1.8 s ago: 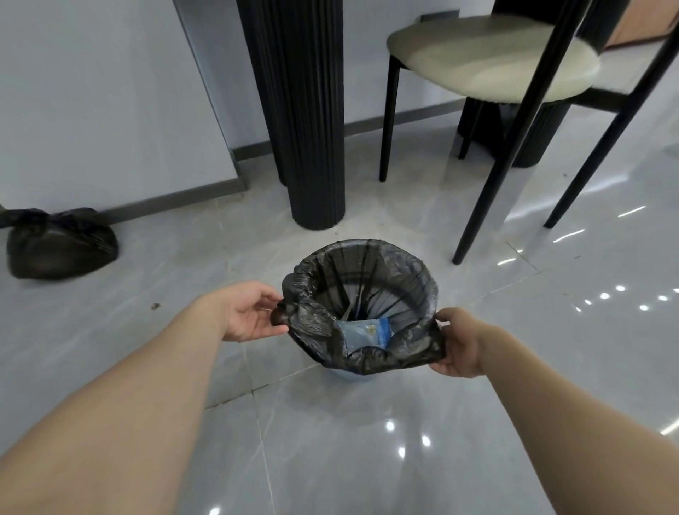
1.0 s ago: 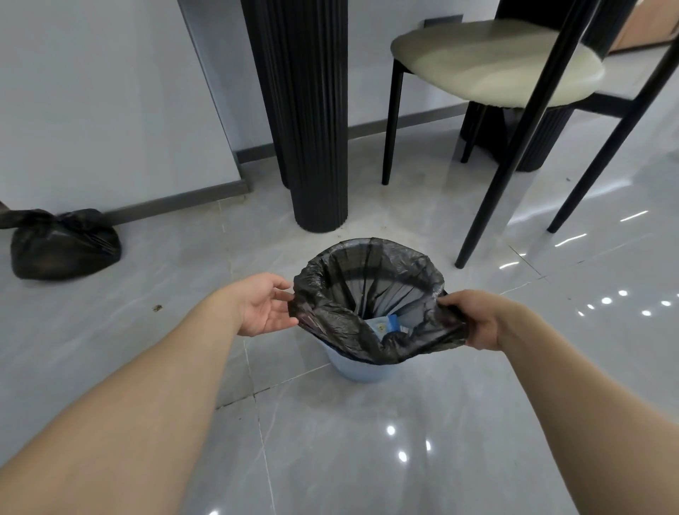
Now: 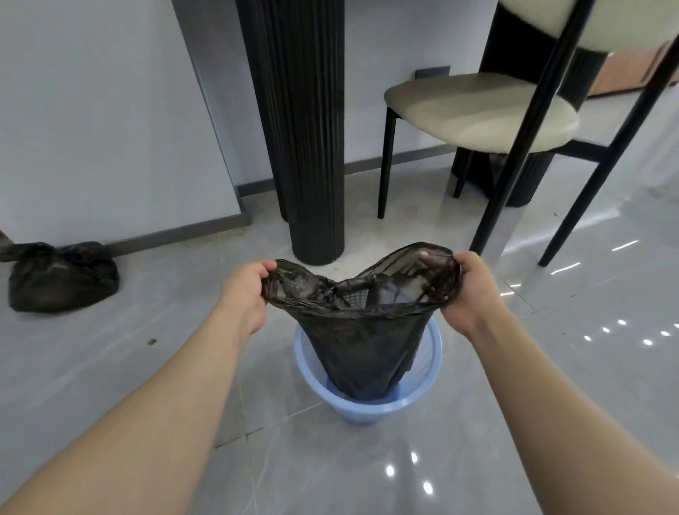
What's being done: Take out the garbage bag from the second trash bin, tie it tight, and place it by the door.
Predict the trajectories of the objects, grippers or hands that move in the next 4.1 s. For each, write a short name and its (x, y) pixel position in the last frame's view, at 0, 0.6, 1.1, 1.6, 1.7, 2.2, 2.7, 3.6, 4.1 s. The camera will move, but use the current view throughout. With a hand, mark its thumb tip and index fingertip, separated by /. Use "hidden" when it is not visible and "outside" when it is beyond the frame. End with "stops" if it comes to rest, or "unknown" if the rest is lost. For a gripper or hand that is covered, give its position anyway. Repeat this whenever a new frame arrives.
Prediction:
black garbage bag with blue carton: (364, 324) (327, 264) (142, 265) (132, 328) (130, 336) (195, 354) (233, 374) (214, 403) (166, 404)
left hand: (266, 277)/(274, 268) (198, 189)/(191, 176) (9, 202)/outside outside outside (196, 330)/(190, 317) (216, 374)/(203, 356) (164, 443)/(166, 447) (104, 406)/(125, 379)
right hand: (447, 257)/(423, 256) (440, 135)/(438, 149) (204, 118)/(210, 122) (254, 220)/(243, 226) (265, 233)/(242, 230) (238, 248)/(226, 238) (276, 331)/(275, 322) (241, 380)/(254, 365) (197, 439)/(232, 442)

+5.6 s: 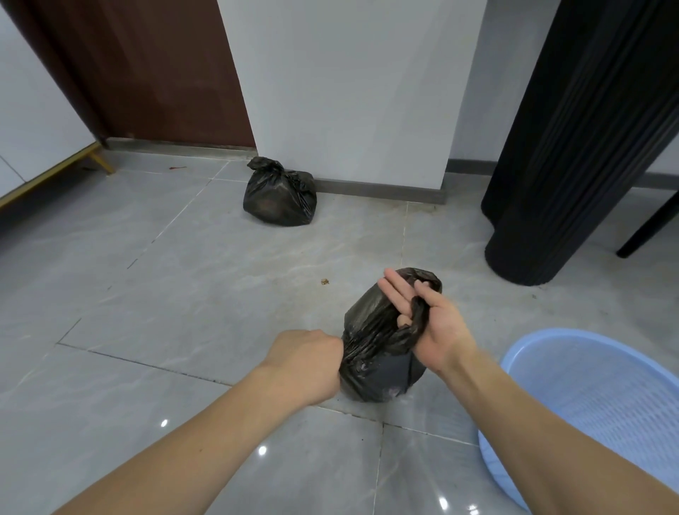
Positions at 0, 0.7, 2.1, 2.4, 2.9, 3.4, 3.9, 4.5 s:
black garbage bag with blue carton: (382, 345) (364, 382) (341, 398) (365, 429) (352, 400) (366, 384) (364, 389) (360, 382)
left hand: (322, 357)/(326, 360) (319, 328)/(317, 329) (327, 308)/(335, 308) (334, 340)/(340, 341) (340, 335)/(344, 341) (340, 325)/(348, 327) (342, 318)/(348, 325) (338, 326)/(349, 335)
right hand: (411, 284)/(388, 277) (368, 359)/(369, 353) (360, 347)/(348, 365) (356, 390)/(354, 394) (378, 379)/(369, 374) (380, 359)/(385, 363) (392, 342)/(384, 338) (387, 352)/(368, 328)

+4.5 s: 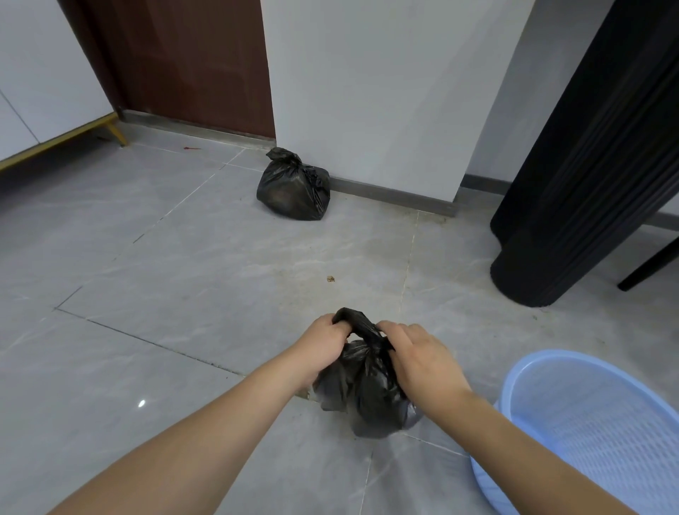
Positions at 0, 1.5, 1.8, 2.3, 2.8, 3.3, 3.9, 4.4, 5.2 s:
black garbage bag with blue carton: (367, 380) (371, 400) (375, 395) (391, 376) (390, 382) (379, 384) (362, 398) (368, 395) (373, 422)
left hand: (350, 322)/(360, 333) (342, 354)/(345, 356) (352, 368)/(354, 349) (352, 343)/(354, 345) (384, 362)/(372, 340) (344, 341)/(341, 339) (288, 354)/(305, 357) (314, 364)/(320, 376) (328, 318)/(328, 327)
right hand: (397, 354)/(380, 328) (389, 358)/(394, 367) (391, 344)/(403, 357) (407, 346)/(404, 351) (412, 344)/(399, 346) (394, 327)/(388, 339) (387, 370)/(410, 388) (397, 350)/(382, 354) (362, 389)/(366, 400)

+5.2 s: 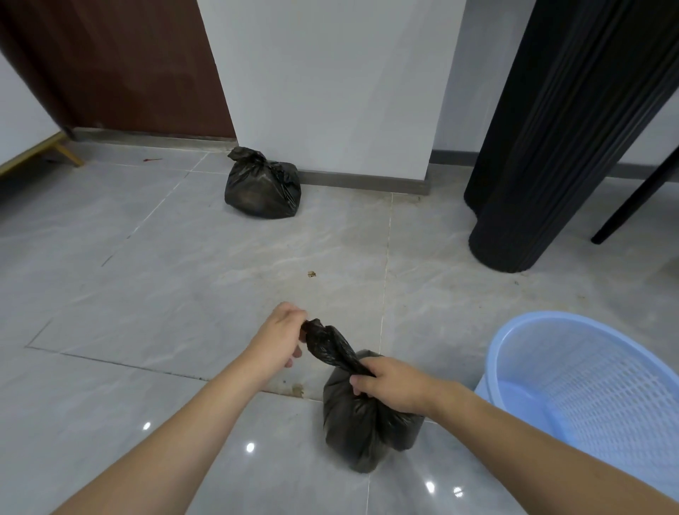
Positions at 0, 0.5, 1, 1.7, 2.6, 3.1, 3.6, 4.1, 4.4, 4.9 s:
black garbage bag with blue carton: (364, 412) (363, 390) (364, 382) (371, 370) (365, 362) (371, 367) (371, 351) (365, 368) (362, 378) (368, 383)
left hand: (306, 314)/(307, 323) (313, 340)/(305, 360) (320, 291)/(335, 292) (325, 280)/(340, 280) (317, 304)/(315, 300) (350, 350)/(339, 355) (344, 344)/(329, 344) (338, 340)/(322, 344) (339, 364)/(339, 354) (345, 351)/(337, 358)
right hand: (349, 380)/(355, 391) (374, 377)/(377, 372) (369, 342)/(368, 342) (376, 311)/(366, 314) (374, 316)/(376, 317) (376, 322)/(374, 323) (369, 309)/(376, 308) (378, 319)/(382, 331) (384, 332)/(384, 343) (378, 339)/(377, 350)

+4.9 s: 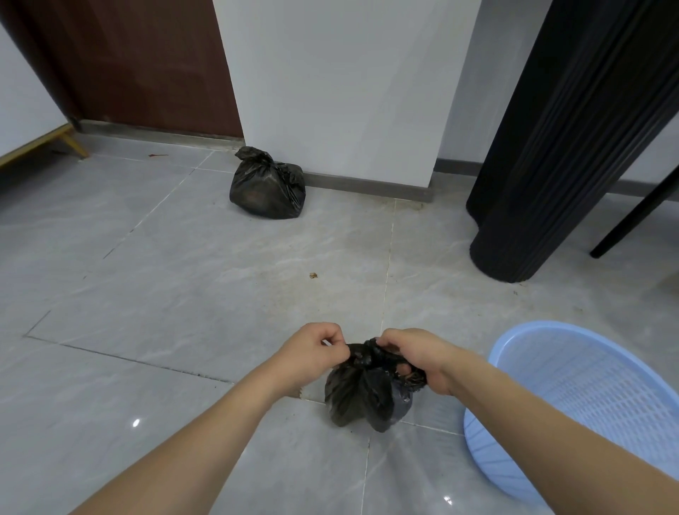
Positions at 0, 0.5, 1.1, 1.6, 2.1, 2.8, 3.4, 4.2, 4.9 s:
black garbage bag with blue carton: (369, 384) (362, 385) (358, 387) (354, 388) (359, 383) (307, 223) hidden (309, 86) (326, 152)
left hand: (347, 352)/(340, 358) (317, 339)/(316, 351) (325, 361)/(318, 366) (312, 373)/(301, 376) (348, 369)/(334, 353) (257, 210)/(254, 231) outside (287, 89)/(288, 83) (299, 38)/(301, 54)
right hand: (380, 341)/(379, 352) (377, 342)/(367, 341) (388, 344)/(371, 347) (402, 357)/(387, 358) (372, 339)/(371, 354) (346, 198)/(343, 216) outside (333, 90)/(328, 96) (352, 31)/(359, 43)

